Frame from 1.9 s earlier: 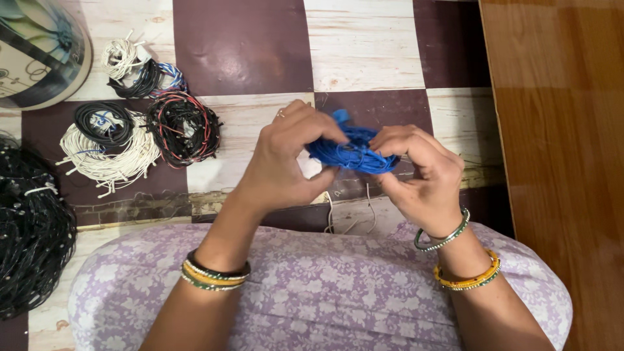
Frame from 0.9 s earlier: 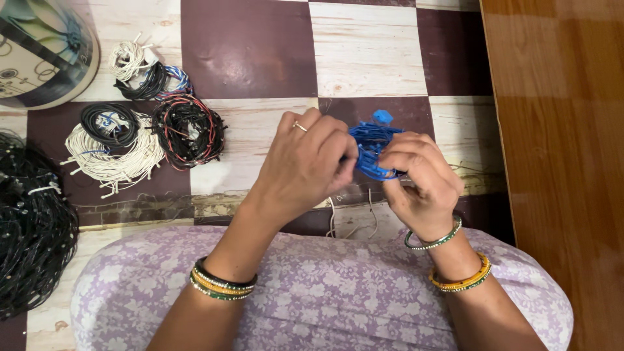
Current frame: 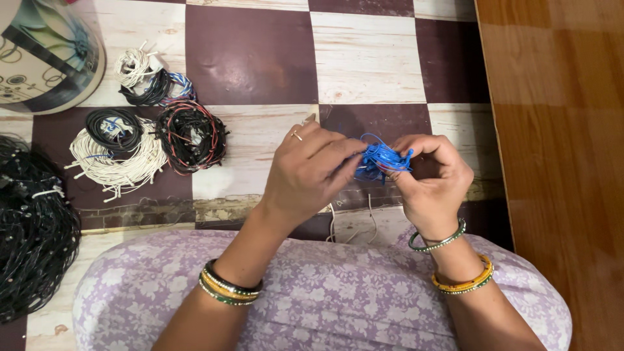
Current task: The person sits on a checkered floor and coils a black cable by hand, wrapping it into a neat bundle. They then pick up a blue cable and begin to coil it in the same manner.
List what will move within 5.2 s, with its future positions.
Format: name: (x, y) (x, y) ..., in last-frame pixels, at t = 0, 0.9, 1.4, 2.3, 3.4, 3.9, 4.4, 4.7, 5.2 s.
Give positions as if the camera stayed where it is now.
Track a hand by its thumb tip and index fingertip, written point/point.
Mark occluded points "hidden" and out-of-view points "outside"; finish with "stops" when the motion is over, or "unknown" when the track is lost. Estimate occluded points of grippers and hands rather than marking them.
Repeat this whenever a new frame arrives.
coiled blue cable bundle: (378, 161) (368, 160) (347, 171) (346, 152) (372, 145) (368, 147) (365, 164) (357, 165) (356, 172)
left hand: (358, 157)/(357, 147) (350, 149)/(345, 142) (349, 157)/(345, 152) (351, 146)/(346, 143) (345, 156)/(342, 152) (353, 155)/(345, 144) (353, 159)/(351, 144) (346, 151)/(339, 146) (350, 161)/(340, 150)
right hand: (388, 159)/(406, 153) (380, 160)/(403, 145) (363, 159)/(365, 154) (374, 167)/(382, 157) (377, 166)/(408, 175) (382, 164)/(431, 168) (378, 164)/(419, 156) (372, 166)/(388, 150) (365, 169)/(365, 153)

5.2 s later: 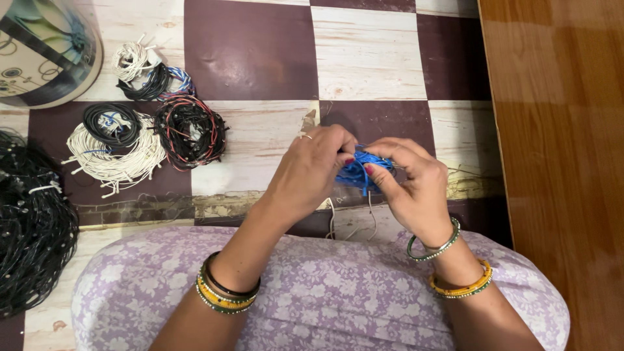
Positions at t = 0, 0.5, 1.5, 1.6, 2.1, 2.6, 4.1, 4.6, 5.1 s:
coiled blue cable bundle: (361, 169) (354, 149) (352, 150) (350, 153) (352, 151) (361, 157) (352, 150) stops
left hand: (355, 158)/(344, 147) (362, 163)/(356, 128) (345, 155)/(342, 136) (346, 156)/(341, 143) (352, 156)/(334, 142) (361, 166)/(353, 153) (352, 157)/(345, 153) stops
right hand: (370, 166)/(370, 149) (390, 153)/(398, 139) (359, 174)/(366, 169) (362, 164)/(370, 160) (370, 166)/(374, 161) (382, 159)/(392, 156) (368, 171)/(372, 165) (368, 172)/(374, 163) (373, 165)/(374, 164)

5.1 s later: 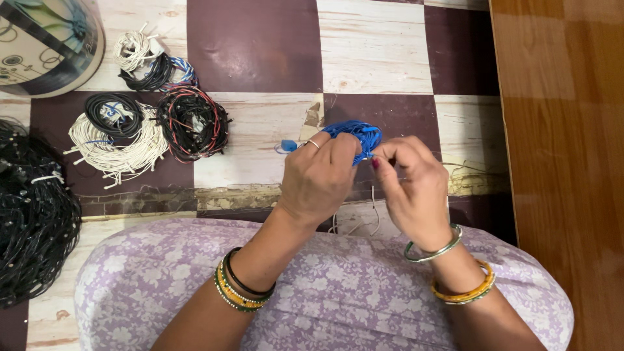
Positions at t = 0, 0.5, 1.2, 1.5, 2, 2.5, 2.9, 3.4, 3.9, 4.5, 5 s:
coiled blue cable bundle: (354, 140) (353, 142) (357, 147) (356, 147) (355, 146) (357, 150) (357, 152) (354, 148) (360, 156) (349, 141) (355, 142)
left hand: (356, 145)/(351, 151) (353, 146)/(349, 151) (355, 151)/(351, 151) (355, 151)/(349, 152) (353, 147)/(345, 148) (344, 145)/(342, 155) (351, 147)/(342, 153) (348, 143)/(338, 141) (359, 148)/(344, 143) (340, 138)/(333, 144) (351, 141)/(342, 147)
right hand: (378, 160)/(378, 159) (376, 154)/(370, 155) (374, 156)/(381, 149) (373, 158)/(378, 152) (379, 156)/(376, 151) (370, 162)/(372, 155) (373, 165)/(379, 156) (384, 146)/(386, 133) (377, 145)/(379, 150) (377, 163)/(378, 156) (368, 157)/(373, 155)

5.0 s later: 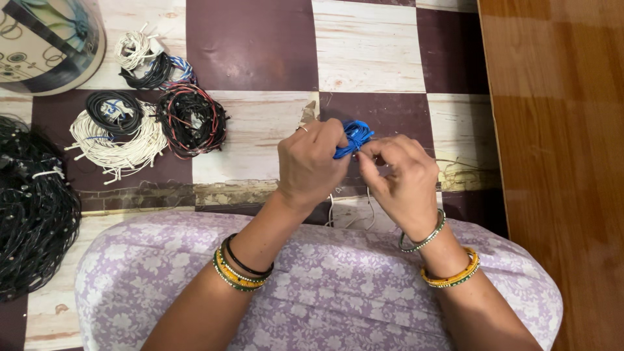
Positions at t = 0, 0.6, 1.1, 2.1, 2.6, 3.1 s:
coiled blue cable bundle: (351, 138) (352, 149) (358, 163) (352, 159) (347, 170) (354, 169)
left hand: (347, 138)/(338, 143) (362, 153)/(355, 136) (365, 160)/(368, 144) (350, 133)/(348, 134) (346, 127)/(345, 135) (346, 131)/(343, 138)
right hand: (364, 153)/(368, 151) (376, 151)/(384, 148) (374, 159)/(384, 153) (393, 149)/(390, 154) (390, 145)/(386, 142) (366, 155)/(368, 137)

